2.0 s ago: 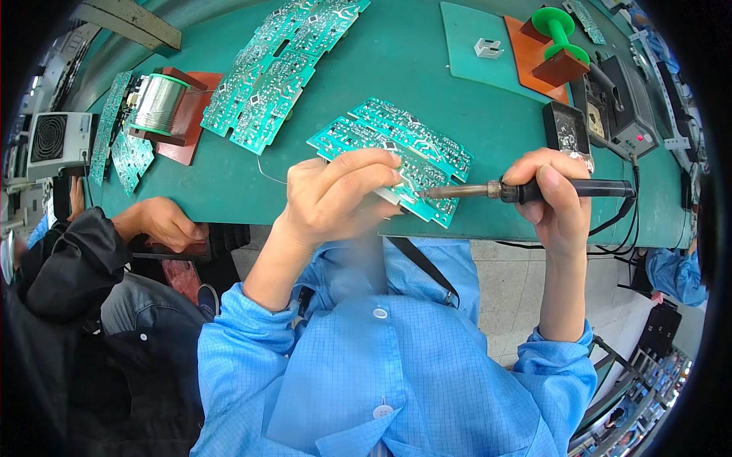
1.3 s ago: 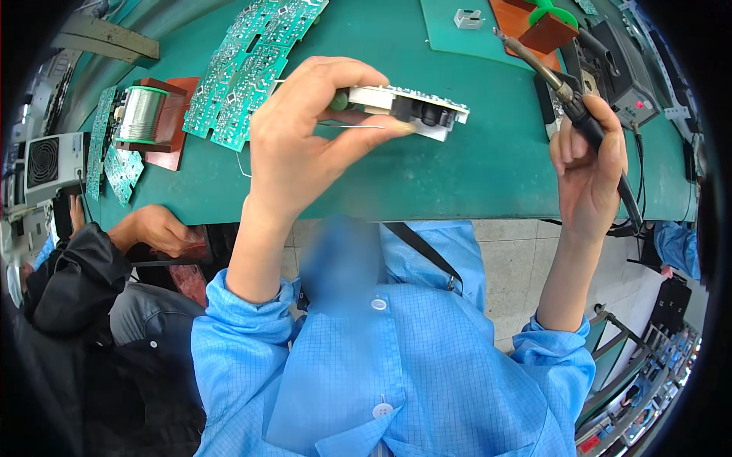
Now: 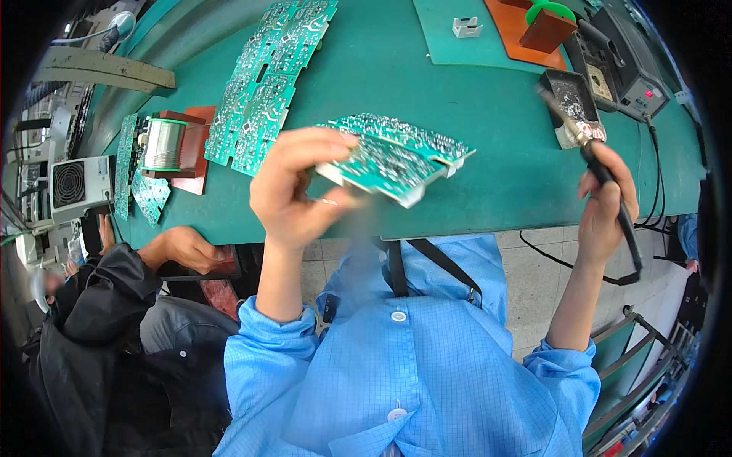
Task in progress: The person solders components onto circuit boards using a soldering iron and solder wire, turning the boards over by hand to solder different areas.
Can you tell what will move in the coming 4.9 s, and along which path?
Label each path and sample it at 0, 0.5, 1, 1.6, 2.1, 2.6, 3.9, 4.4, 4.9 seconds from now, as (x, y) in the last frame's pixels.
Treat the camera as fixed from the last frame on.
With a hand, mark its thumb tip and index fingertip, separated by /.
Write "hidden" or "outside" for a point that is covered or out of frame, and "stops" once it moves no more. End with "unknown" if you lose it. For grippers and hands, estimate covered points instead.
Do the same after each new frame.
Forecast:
green circuit board panel: (391, 154) (393, 169) (394, 169) (402, 163) (429, 145) (437, 77) (420, 159) stops
soldering iron with black handle: (597, 169) (540, 216) (538, 205) (552, 187) (550, 144) (561, 71) (597, 194) (532, 231) (492, 248)
strand of solder wire: (327, 202) (270, 198) (271, 195) (269, 197) (276, 199) (298, 185) (269, 225) (263, 225) (273, 221)
left hand: (365, 193)/(340, 150) (405, 223)/(388, 184) (410, 222)/(388, 184) (416, 198)/(395, 164) (436, 172)/(424, 126) (316, 147)/(315, 131) (358, 231)/(356, 230) (353, 236)/(351, 233) (366, 226)/(362, 219)
right hand: (607, 178)/(595, 146) (574, 204)/(525, 199) (571, 172)/(523, 185) (602, 162)/(549, 164) (503, 172)/(526, 127) (521, 70)/(533, 34) (598, 201)/(593, 167) (542, 255)/(539, 221) (495, 270)/(498, 242)

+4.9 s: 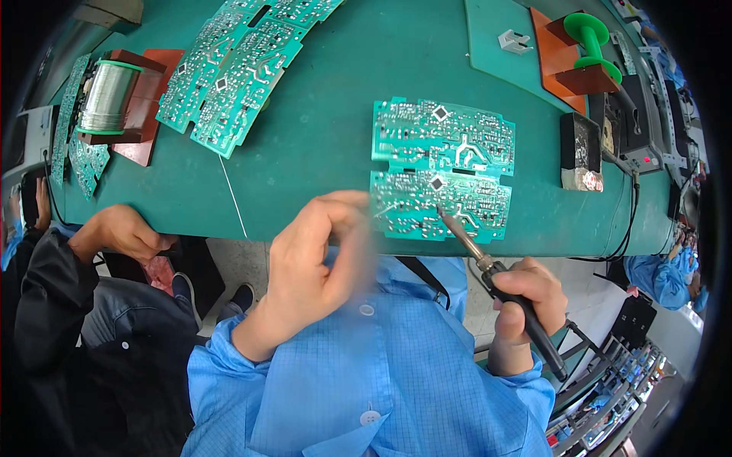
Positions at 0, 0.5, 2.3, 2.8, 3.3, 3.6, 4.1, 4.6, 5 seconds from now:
soldering iron with black handle: (501, 283) (490, 286) (591, 227) (567, 221) (534, 187) (540, 195) (572, 211) (504, 214) (487, 216)
strand of solder wire: (239, 215) (252, 218) (257, 218) (255, 218) (258, 226) (258, 227) (253, 209) (260, 188) (264, 186)
left hand: (354, 232)/(355, 225) (364, 236)/(363, 228) (368, 234)/(368, 229) (368, 239)/(370, 231) (401, 265)/(402, 236) (401, 258)/(400, 233) (367, 214)/(372, 204) (376, 167)/(379, 148) (383, 158)/(385, 109)
right hand: (506, 310)/(503, 275) (480, 304)/(487, 282) (614, 245)/(596, 222) (600, 239)/(574, 227) (562, 224)/(543, 199) (565, 228)/(549, 199) (598, 240)/(578, 209) (489, 247)/(506, 204) (464, 232)/(485, 211)

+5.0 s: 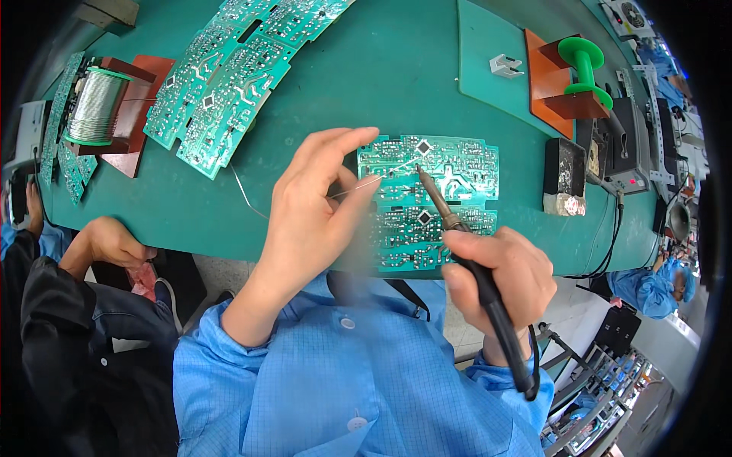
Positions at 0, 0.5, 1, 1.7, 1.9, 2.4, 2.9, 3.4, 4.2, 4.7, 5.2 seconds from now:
green circuit board panel: (428, 203) (429, 202) (426, 213) (427, 216) (426, 214) (427, 216) (426, 215) (428, 217) (424, 223) stops
soldering iron with black handle: (467, 246) (477, 238) (576, 238) (483, 255) (474, 260) (478, 263) (487, 250) (593, 255) (570, 264) (516, 249) (513, 238)
strand of solder wire: (249, 206) (252, 205) (243, 219) (244, 220) (244, 218) (246, 217) (247, 215) (246, 216) (234, 251) (243, 251) (245, 253)
left hand: (367, 182)/(372, 133) (369, 181)/(373, 133) (364, 212)/(363, 167) (364, 211)/(371, 165) (364, 211)/(366, 175) (367, 198)/(368, 159) (364, 197)/(368, 156) (368, 201)/(367, 163) (358, 261)/(357, 258) (371, 254)/(367, 255) (374, 255)/(371, 260)
right hand: (444, 259)/(465, 241) (471, 242)/(478, 227) (576, 231)/(578, 217) (482, 260)/(481, 241) (471, 275)/(475, 248) (475, 265)/(472, 246) (489, 242)/(478, 230) (606, 270)/(603, 244) (593, 259)/(574, 245) (509, 236)/(495, 237) (500, 228)/(488, 230)

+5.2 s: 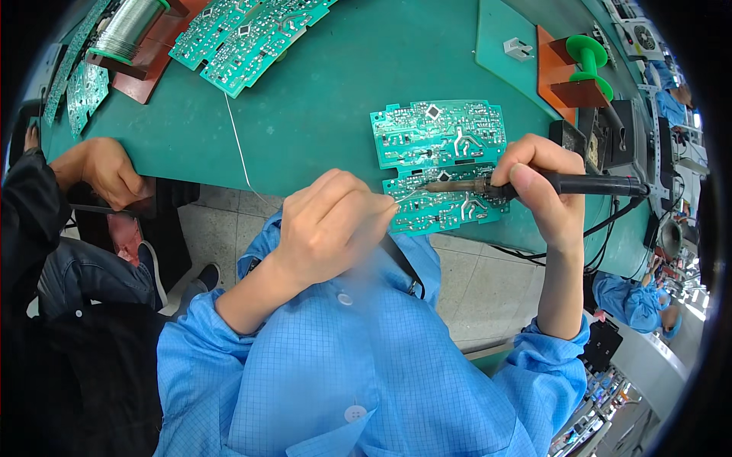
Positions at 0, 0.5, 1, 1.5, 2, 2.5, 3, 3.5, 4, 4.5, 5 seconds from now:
soldering iron with black handle: (526, 185) (528, 188) (529, 190) (529, 191) (554, 190) (586, 217) (508, 204) (504, 199) (505, 200) (508, 221) (514, 216)
strand of solder wire: (248, 184) (248, 181) (249, 183) (248, 182) (245, 177) (231, 176) (233, 190) stops
left hand: (383, 202)/(382, 202) (380, 201)/(377, 199) (376, 201)/(376, 198) (378, 200)/(377, 197) (371, 206)/(370, 203) (340, 198)/(325, 175) (350, 209)/(348, 209) stops
right hand: (514, 172)/(501, 179) (511, 177)/(500, 182) (514, 182)/(505, 186) (510, 184)/(503, 187) (562, 181)/(543, 178) (585, 216)/(593, 202) (492, 189)/(475, 190) (478, 185)/(464, 190) (480, 187)/(468, 191) (471, 219)/(465, 210) (486, 214)/(477, 207)

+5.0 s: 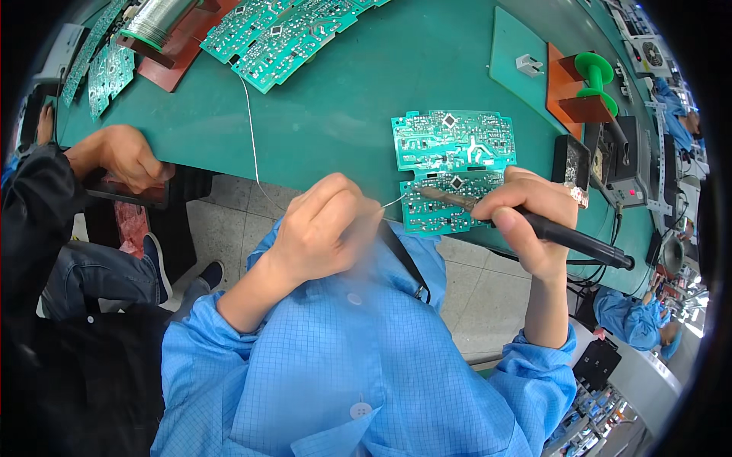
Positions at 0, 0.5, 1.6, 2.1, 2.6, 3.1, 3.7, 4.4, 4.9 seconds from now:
green circuit board panel: (455, 170) (455, 170) (463, 168) (479, 168) (483, 175) (480, 182) (481, 185) (485, 185) (489, 181)
soldering iron with black handle: (520, 221) (613, 226) (540, 225) (563, 232) (567, 239) (570, 240) (570, 240) (579, 252) (574, 251)
strand of solder wire: (257, 181) (254, 177) (268, 129) (283, 117) (283, 115) (275, 118) (275, 115) (275, 121) (287, 114)
left hand: (368, 207)/(367, 207) (362, 204)/(361, 203) (383, 116)/(387, 102) (384, 145)/(389, 113) (388, 147)/(394, 112) (383, 146)/(391, 115) (381, 144)/(390, 114) (377, 144)/(388, 116) (384, 158)/(390, 112)
right hand: (495, 218)/(487, 211) (614, 231)/(611, 211) (508, 223)/(533, 218) (520, 232)/(558, 231) (528, 237)/(563, 240) (529, 244)/(569, 238) (529, 245)/(570, 237) (533, 256)/(573, 258) (527, 249)/(569, 258)

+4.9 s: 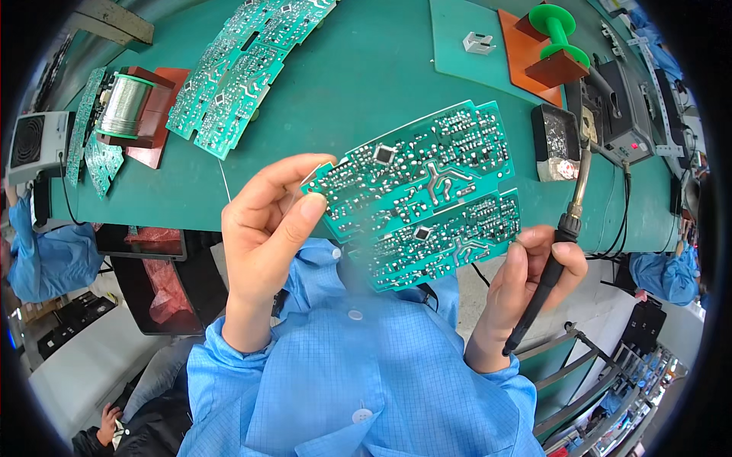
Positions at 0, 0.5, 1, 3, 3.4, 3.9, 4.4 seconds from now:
green circuit board panel: (416, 200) (417, 200) (409, 205) (413, 184) stops
soldering iron with black handle: (565, 238) (564, 241) (552, 224) (467, 280) (466, 280) (476, 275) (578, 256)
strand of solder wire: (226, 189) (225, 191) (223, 192) (238, 209) stops
left hand: (318, 202)/(319, 154) (317, 214)/(317, 164) (319, 218)/(325, 165) (365, 253)/(362, 202) unknown
right hand: (512, 246)/(559, 247) (513, 247)/(558, 251) (508, 234)/(551, 218) (455, 294)/(460, 282) (457, 294)/(460, 281) (470, 289)/(474, 274) (575, 263)/(583, 239)

